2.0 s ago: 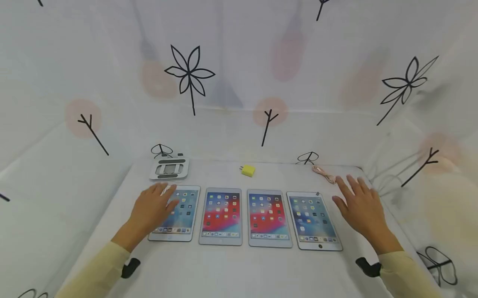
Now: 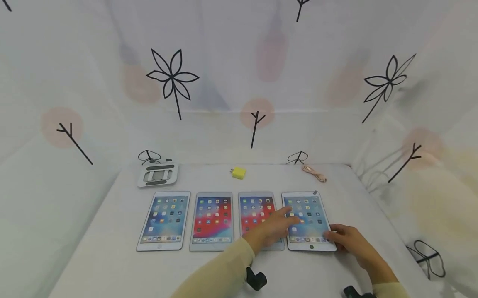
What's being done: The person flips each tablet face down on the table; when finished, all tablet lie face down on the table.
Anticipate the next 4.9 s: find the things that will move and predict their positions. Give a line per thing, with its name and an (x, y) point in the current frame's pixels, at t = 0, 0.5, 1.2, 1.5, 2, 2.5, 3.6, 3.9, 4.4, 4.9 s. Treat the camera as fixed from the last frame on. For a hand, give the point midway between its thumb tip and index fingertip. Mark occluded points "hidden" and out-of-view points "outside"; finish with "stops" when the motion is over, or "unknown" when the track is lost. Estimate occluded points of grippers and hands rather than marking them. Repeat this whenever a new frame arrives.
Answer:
gold tablet with blue screen and black home button: (308, 220) (305, 213) (293, 209) (299, 209) (303, 211) (304, 215) stops
left hand: (305, 215) (310, 215) (306, 209) (303, 207) (296, 216) (297, 228) (298, 220) (299, 221) (288, 213) (252, 204)
right hand: (333, 231) (328, 216) (309, 219) (319, 215) (326, 212) (328, 215) (330, 218) (329, 218) (326, 210) (299, 208)

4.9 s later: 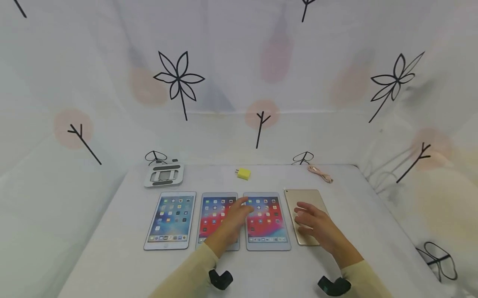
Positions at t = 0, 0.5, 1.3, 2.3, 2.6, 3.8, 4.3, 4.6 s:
gold tablet with red and blue screen: (266, 220) (266, 220) (264, 214) (255, 209) (254, 205) (263, 208) (266, 214) (267, 215)
left hand: (257, 204) (257, 204) (263, 204) (265, 196) (262, 195) (256, 200) (257, 208) (259, 210)
right hand: (305, 209) (296, 211) (292, 204) (267, 209) (263, 211) (287, 226) (288, 228) (291, 229)

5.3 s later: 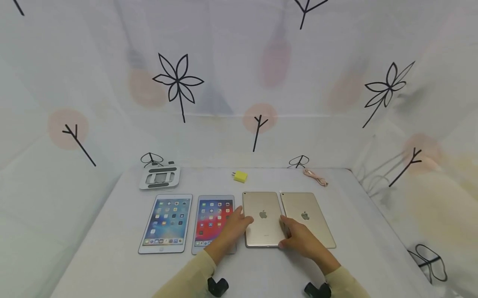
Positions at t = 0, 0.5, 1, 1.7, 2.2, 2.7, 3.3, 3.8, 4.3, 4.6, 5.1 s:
gold tablet with red and blue screen: (214, 223) (214, 223) (214, 223) (214, 223) (216, 223) (212, 218) (206, 216) (208, 212) (211, 205) (213, 200) (215, 205)
left hand: (253, 213) (253, 213) (233, 206) (202, 203) (212, 205) (219, 203) (222, 196) (220, 195) (212, 191) (202, 188) (203, 197)
right hand: (287, 232) (286, 236) (271, 224) (243, 220) (241, 221) (236, 217) (221, 219) (214, 222) (215, 224) (231, 219) (239, 222)

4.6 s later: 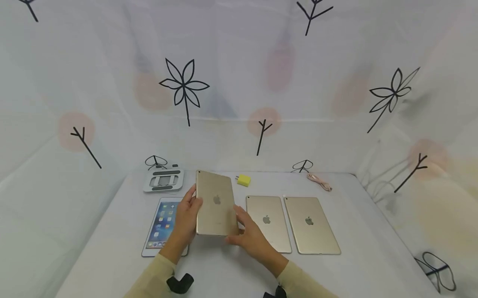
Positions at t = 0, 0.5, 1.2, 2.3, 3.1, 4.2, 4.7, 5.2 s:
gold tablet with red and blue screen: (217, 204) (219, 208) (221, 217) (222, 220) stops
left hand: (206, 191) (207, 200) (206, 212) (211, 214) (182, 211) (170, 213) (177, 210) (174, 206)
right hand: (235, 223) (242, 225) (243, 232) (244, 236) (212, 225) (196, 220) (184, 217) (175, 220)

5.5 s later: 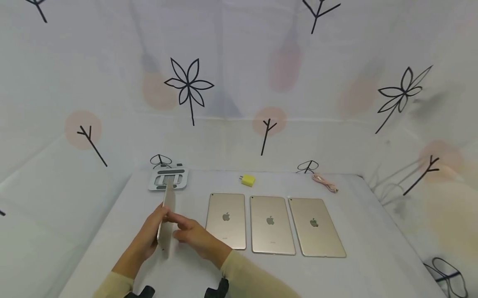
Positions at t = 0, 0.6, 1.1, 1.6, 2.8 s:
gold tablet with blue screen and white home button: (167, 218) (172, 207) (173, 212) (176, 215) (179, 221)
left hand: (173, 205) (159, 198) (160, 202) (164, 210) (162, 216)
right hand: (174, 224) (192, 220) (196, 225) (197, 229) (198, 245)

